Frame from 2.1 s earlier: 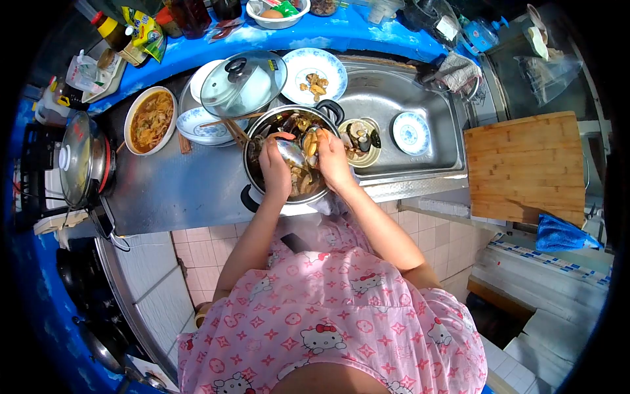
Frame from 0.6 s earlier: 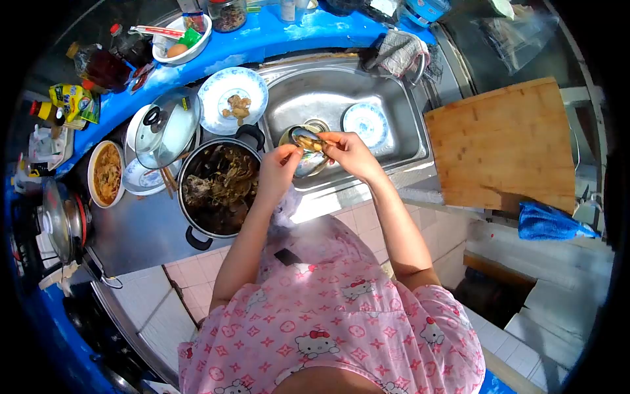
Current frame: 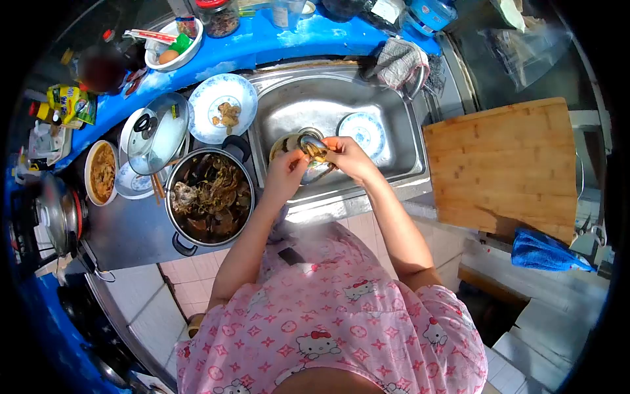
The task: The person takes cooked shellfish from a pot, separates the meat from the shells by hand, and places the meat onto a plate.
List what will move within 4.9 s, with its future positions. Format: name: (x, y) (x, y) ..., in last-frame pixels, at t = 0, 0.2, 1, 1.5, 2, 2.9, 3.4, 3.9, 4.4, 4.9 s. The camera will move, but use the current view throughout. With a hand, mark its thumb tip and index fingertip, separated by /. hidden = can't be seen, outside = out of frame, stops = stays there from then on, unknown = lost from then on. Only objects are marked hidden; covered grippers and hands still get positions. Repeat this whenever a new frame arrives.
dark mussel shell: (313, 146) (312, 144) (296, 152) (288, 150) (290, 147) (292, 155) (293, 156) (283, 146) (275, 149) (304, 138)
orange mussel meat: (314, 152) (313, 149) (296, 158) (290, 157) (290, 155) (291, 157) (287, 153) (278, 160) (273, 164) (237, 148)
left hand: (306, 159)/(304, 164) (303, 156)/(302, 160) (290, 164)/(290, 167) (282, 162)/(281, 159) (281, 161)/(280, 154) (286, 166)/(283, 150) (285, 164)/(286, 145) (282, 165)/(279, 151) (273, 168)/(271, 153) (250, 155)/(242, 141)
right hand: (320, 156)/(314, 152) (321, 155)/(311, 148) (301, 159)/(295, 154) (300, 163)/(290, 153) (295, 160)/(287, 148) (299, 148)/(289, 145) (301, 143)/(285, 136) (300, 141)/(285, 130) (295, 147)/(290, 136) (323, 137)/(317, 129)

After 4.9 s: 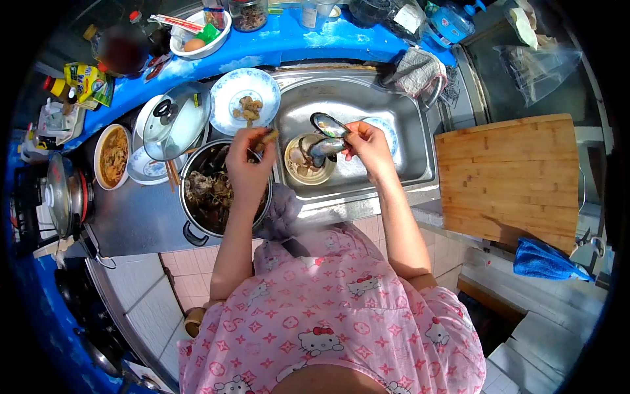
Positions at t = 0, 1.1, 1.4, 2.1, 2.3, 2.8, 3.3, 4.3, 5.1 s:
dark mussel shell: (330, 136) (330, 157) (260, 178) (224, 200) stops
orange mussel meat: (266, 139) (295, 140) (216, 153) (261, 164) (282, 162) (292, 165) (292, 169) (288, 166) (292, 161)
left hand: (277, 147)/(271, 133) (298, 145)/(294, 132) (224, 154)/(215, 146) (272, 165)/(272, 151) (291, 163)/(289, 148) (297, 163)/(298, 150) (293, 156)/(294, 149) (297, 161)/(297, 148) (295, 154)/(294, 146)
right hand: (346, 137)/(340, 129) (343, 150)/(336, 142) (266, 177)/(263, 163) (287, 159)/(283, 148) (309, 157)/(305, 150) (310, 157)/(305, 157) (309, 153)/(304, 153) (311, 155)/(308, 148) (305, 156)/(305, 148)

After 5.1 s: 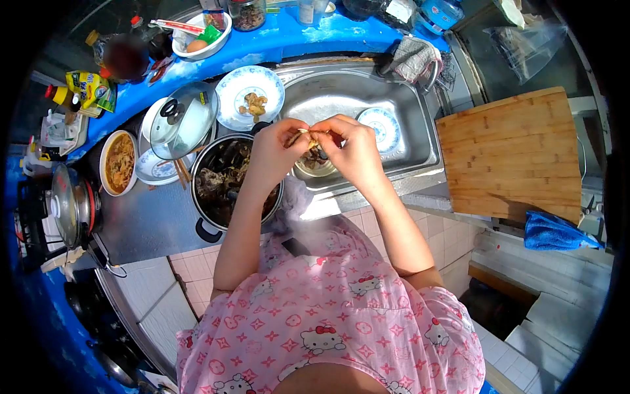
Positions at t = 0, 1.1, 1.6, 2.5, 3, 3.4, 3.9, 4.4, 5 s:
orange mussel meat: (308, 138) (314, 138) (308, 135) (304, 143) (262, 117) (238, 103) stops
left hand: (307, 138)/(305, 130) (306, 138)/(308, 133) (309, 140)/(307, 133) (296, 142)/(298, 138) (259, 93)/(249, 87) (349, 129)/(345, 126) (336, 133)/(333, 134) (339, 136)/(336, 134) (261, 155)/(257, 139)
right hand: (318, 137)/(317, 129) (323, 129)/(318, 126) (320, 137)/(320, 131) (350, 113)/(350, 110) (362, 124)/(357, 120) (354, 129)/(348, 125) (352, 136)/(345, 129) (348, 133)/(344, 130) (326, 149)/(322, 124)

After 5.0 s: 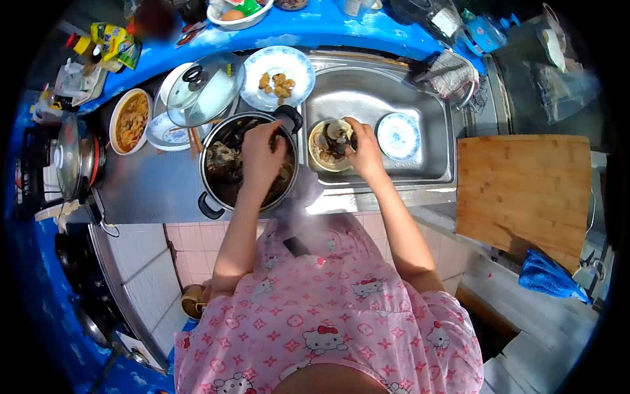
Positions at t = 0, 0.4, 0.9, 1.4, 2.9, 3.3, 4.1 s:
dark mussel shell: (246, 176) (246, 176) (238, 158) (247, 162) (261, 170) (269, 114) (315, 103)
left hand: (281, 140)/(280, 122) (224, 155)/(223, 149) (213, 153)/(219, 156) (228, 157)/(228, 151) (248, 167)/(247, 163) (266, 106)/(264, 102) (245, 108)/(250, 103)
right hand: (347, 146)/(349, 120) (253, 178)/(262, 172) (240, 150)/(245, 163) (248, 165)/(252, 165) (265, 165)/(266, 160) (270, 104)/(270, 103) (318, 87)/(319, 91)

